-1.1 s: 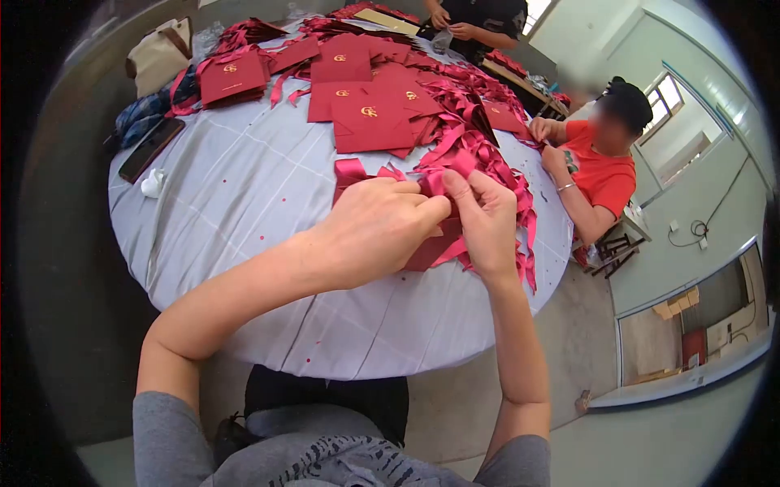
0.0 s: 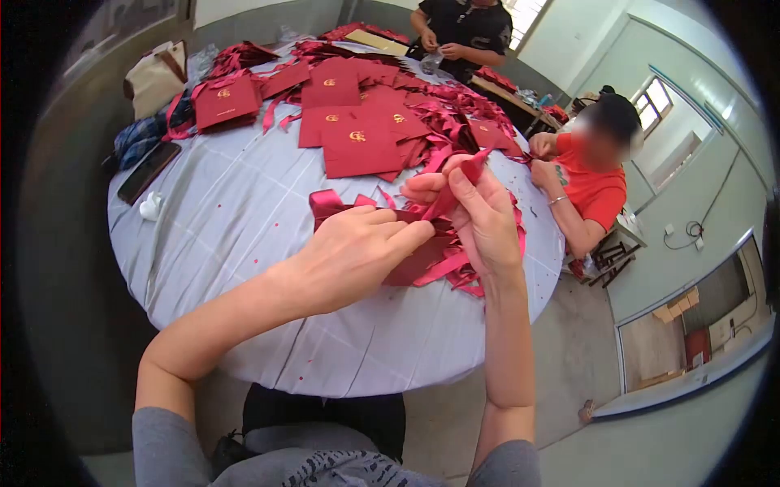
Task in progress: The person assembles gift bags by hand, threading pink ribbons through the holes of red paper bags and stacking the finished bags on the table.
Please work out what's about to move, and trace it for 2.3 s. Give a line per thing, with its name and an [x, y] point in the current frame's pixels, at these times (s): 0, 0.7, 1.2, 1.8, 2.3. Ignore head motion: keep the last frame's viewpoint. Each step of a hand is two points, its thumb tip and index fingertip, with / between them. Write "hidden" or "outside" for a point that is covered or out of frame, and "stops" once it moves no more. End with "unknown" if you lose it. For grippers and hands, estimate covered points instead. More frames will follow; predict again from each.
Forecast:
red paper gift bag with pink ribbon handles: [408, 250] [401, 252] [377, 253] [364, 268] [358, 279]
left hand: [400, 256]/[422, 235] [401, 254]/[422, 238] [311, 198]/[300, 211] [356, 182]/[361, 186] [336, 173]/[338, 179]
right hand: [460, 166]/[444, 170] [454, 181]/[422, 174] [441, 190]/[420, 203] [401, 191]/[397, 209] [387, 207]/[390, 223]

